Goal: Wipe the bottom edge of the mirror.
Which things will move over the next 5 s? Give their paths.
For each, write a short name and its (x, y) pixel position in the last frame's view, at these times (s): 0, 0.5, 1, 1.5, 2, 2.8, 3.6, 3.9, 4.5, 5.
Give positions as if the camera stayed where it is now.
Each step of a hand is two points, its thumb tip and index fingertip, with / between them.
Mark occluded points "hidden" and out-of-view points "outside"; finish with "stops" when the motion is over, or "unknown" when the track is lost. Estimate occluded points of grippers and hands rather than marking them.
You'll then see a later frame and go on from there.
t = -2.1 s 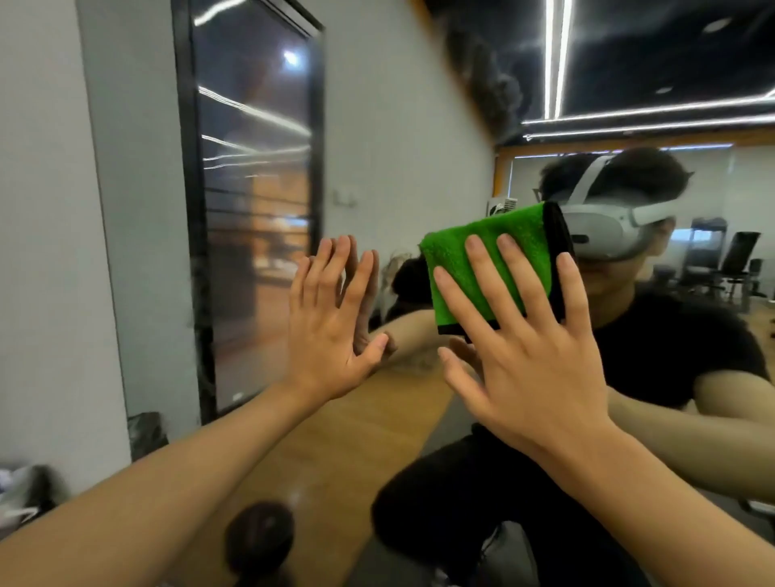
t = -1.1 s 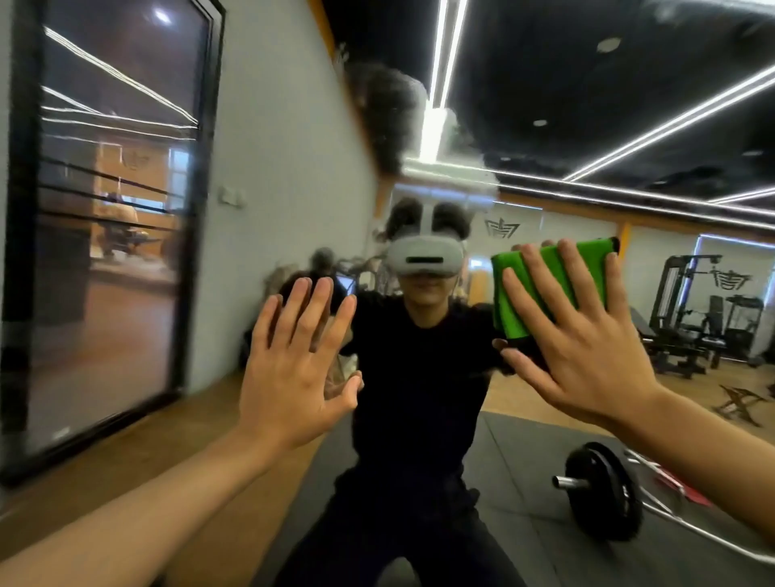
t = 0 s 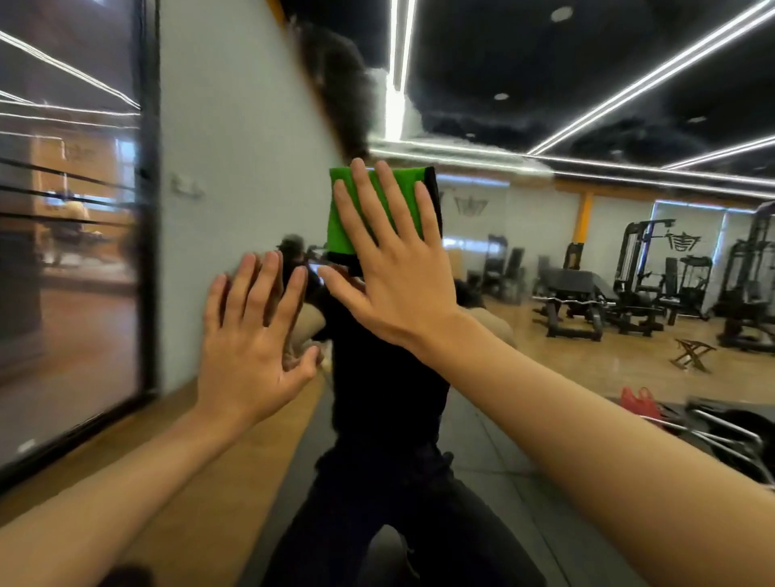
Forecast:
green cleaning cloth: (384, 215) (372, 179) (527, 206) (448, 214) (320, 186) (334, 199) (401, 284) (544, 270) (571, 312) (586, 363)
right hand: (325, 265)/(350, 183) (297, 220)/(336, 139) (471, 248)/(491, 171) (415, 266)/(411, 194) (259, 235)/(262, 159) (285, 263)/(288, 178) (361, 341)/(358, 266) (500, 279)/(537, 227) (544, 322)/(585, 280) (552, 389)/(558, 334)

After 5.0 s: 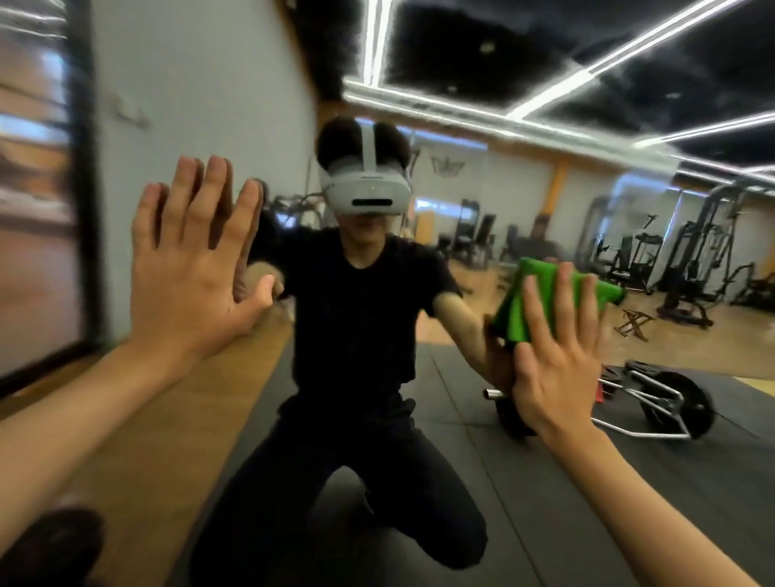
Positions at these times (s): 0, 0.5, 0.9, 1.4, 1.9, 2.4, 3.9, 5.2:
green cleaning cloth: (557, 303) (420, 311) (403, 271) (502, 267) (564, 268) (548, 294) (346, 350) (432, 310)
left hand: (266, 262)/(241, 175) (263, 263)/(238, 175) (265, 263)/(241, 176) (267, 261)/(241, 178) (266, 264)/(241, 178) (253, 327)/(225, 257) (240, 428)/(213, 378) (258, 428)/(208, 380)
right hand: (521, 328)/(532, 275) (378, 348)/(382, 284) (340, 292)/(377, 232) (452, 266)/(496, 226) (522, 287)/(546, 234) (501, 315)/(523, 258) (340, 402)/(306, 352) (400, 346)/(389, 288)

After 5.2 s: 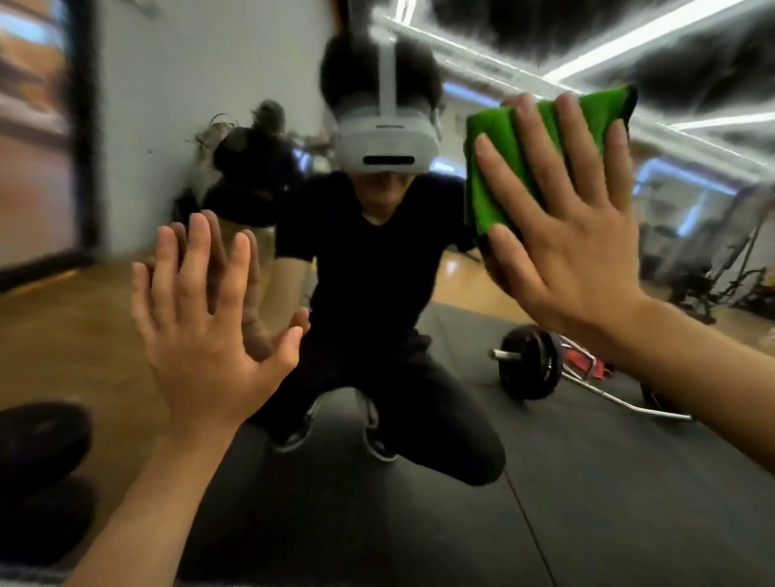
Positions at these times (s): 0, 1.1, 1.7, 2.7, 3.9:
green cleaning cloth: (547, 163) (510, 347) (675, 171) (492, 392) (406, 497)
left hand: (285, 307)/(228, 234) (426, 329)/(409, 251) (429, 316)/(414, 246) (425, 314)/(410, 244) (254, 413)/(289, 352)
right hand: (488, 215)/(487, 132) (468, 397)/(461, 330) (598, 209)/(637, 124) (476, 434)/(451, 384) (349, 512)/(368, 464)

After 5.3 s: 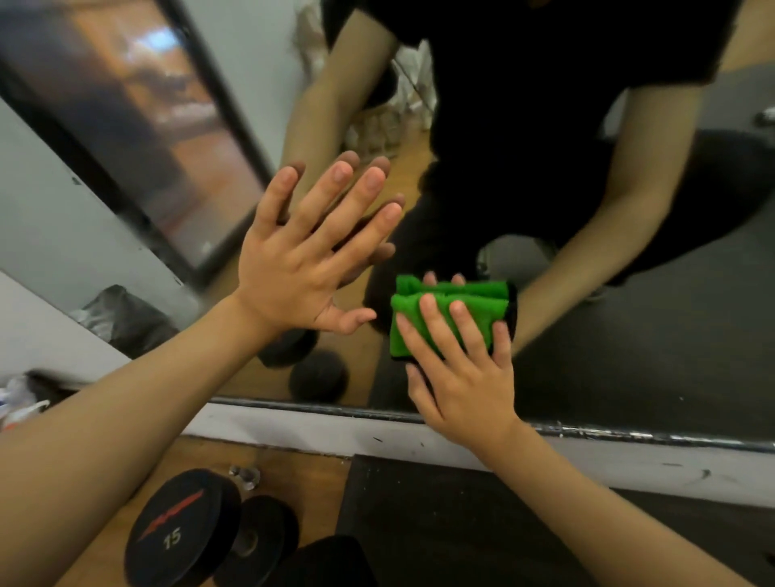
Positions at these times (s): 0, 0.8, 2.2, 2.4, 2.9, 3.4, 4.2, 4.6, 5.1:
green cleaning cloth: (452, 324) (450, 337) (617, 408) (445, 391) (699, 411) (628, 197) (517, 363) (546, 2) outside
left hand: (382, 281)/(386, 184) (380, 256)/(381, 197) (372, 252)/(371, 191) (370, 259)/(374, 200) (374, 267)/(361, 204) (374, 257)/(381, 197) (376, 258)/(382, 202) (380, 255)/(386, 201) (380, 253)/(380, 196)
right hand: (415, 355)/(410, 302) (419, 371)/(412, 319) (565, 432)/(559, 386) (437, 443)/(420, 394) (670, 439)/(646, 389) (541, 261)/(556, 173) (539, 406)/(496, 359) (472, 165)/(442, 27) outside

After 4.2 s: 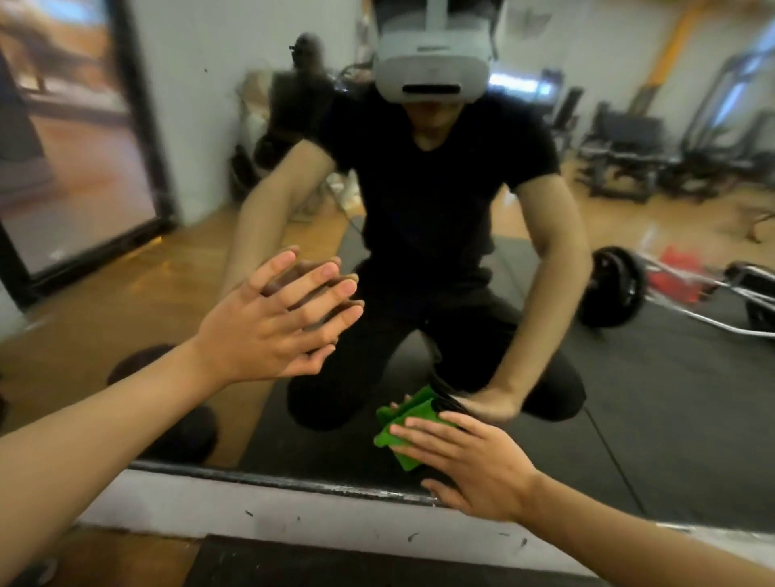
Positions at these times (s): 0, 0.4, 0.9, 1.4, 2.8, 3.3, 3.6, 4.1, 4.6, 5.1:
green cleaning cloth: (418, 432) (496, 219) (571, 143) (515, 413) (542, 285) (654, 141) (751, 71) outside outside outside
left hand: (331, 326)/(357, 287) (335, 324)/(358, 286) (336, 323)/(357, 282) (331, 320)/(352, 279) (335, 327)/(356, 285) (336, 336)/(363, 295) (534, 145)/(586, 32) outside outside outside
right hand: (430, 470)/(401, 427) (435, 285)/(440, 206) (516, 206)/(510, 126) (508, 439)/(478, 402) (521, 329)/(485, 288) (609, 205)/(585, 132) (701, 146)/(683, 59) outside outside outside

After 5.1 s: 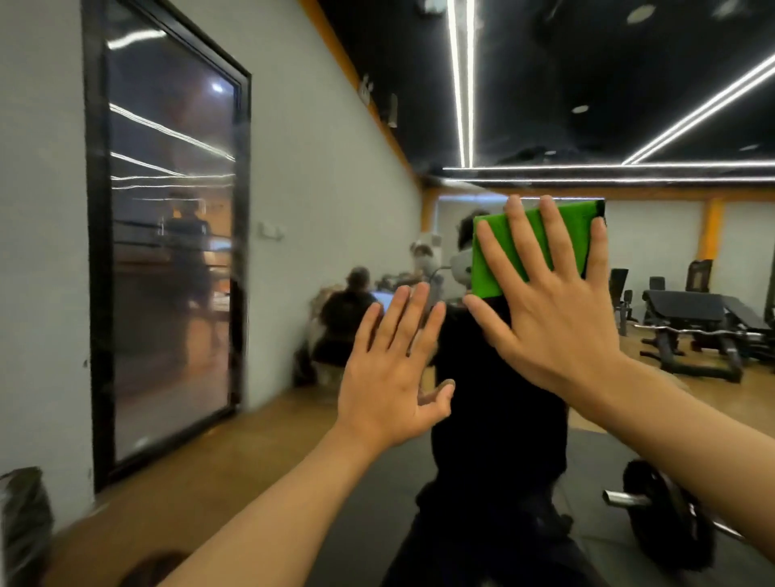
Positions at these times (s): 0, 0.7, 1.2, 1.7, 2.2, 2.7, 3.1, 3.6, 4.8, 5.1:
green cleaning cloth: (539, 251) (615, 219) (655, 221) (584, 196) (514, 170) (695, 160) (579, 164) outside outside (418, 24)
left hand: (445, 376)/(431, 299) (441, 376)/(429, 299) (442, 374)/(430, 297) (438, 374)/(426, 299) (437, 377)/(426, 301) (439, 379)/(431, 301) (444, 375)/(435, 299) (470, 278)/(437, 199) (455, 274)/(421, 196) (447, 272)/(415, 195)
right hand: (472, 294)/(489, 225) (531, 247)/(575, 172) (583, 261)/(607, 186) (528, 245)/(543, 166) (440, 211)/(465, 138) (612, 177)/(653, 110) (527, 213)/(527, 145) (699, 6)/outside (468, 17)/outside (355, 67)/(373, 2)

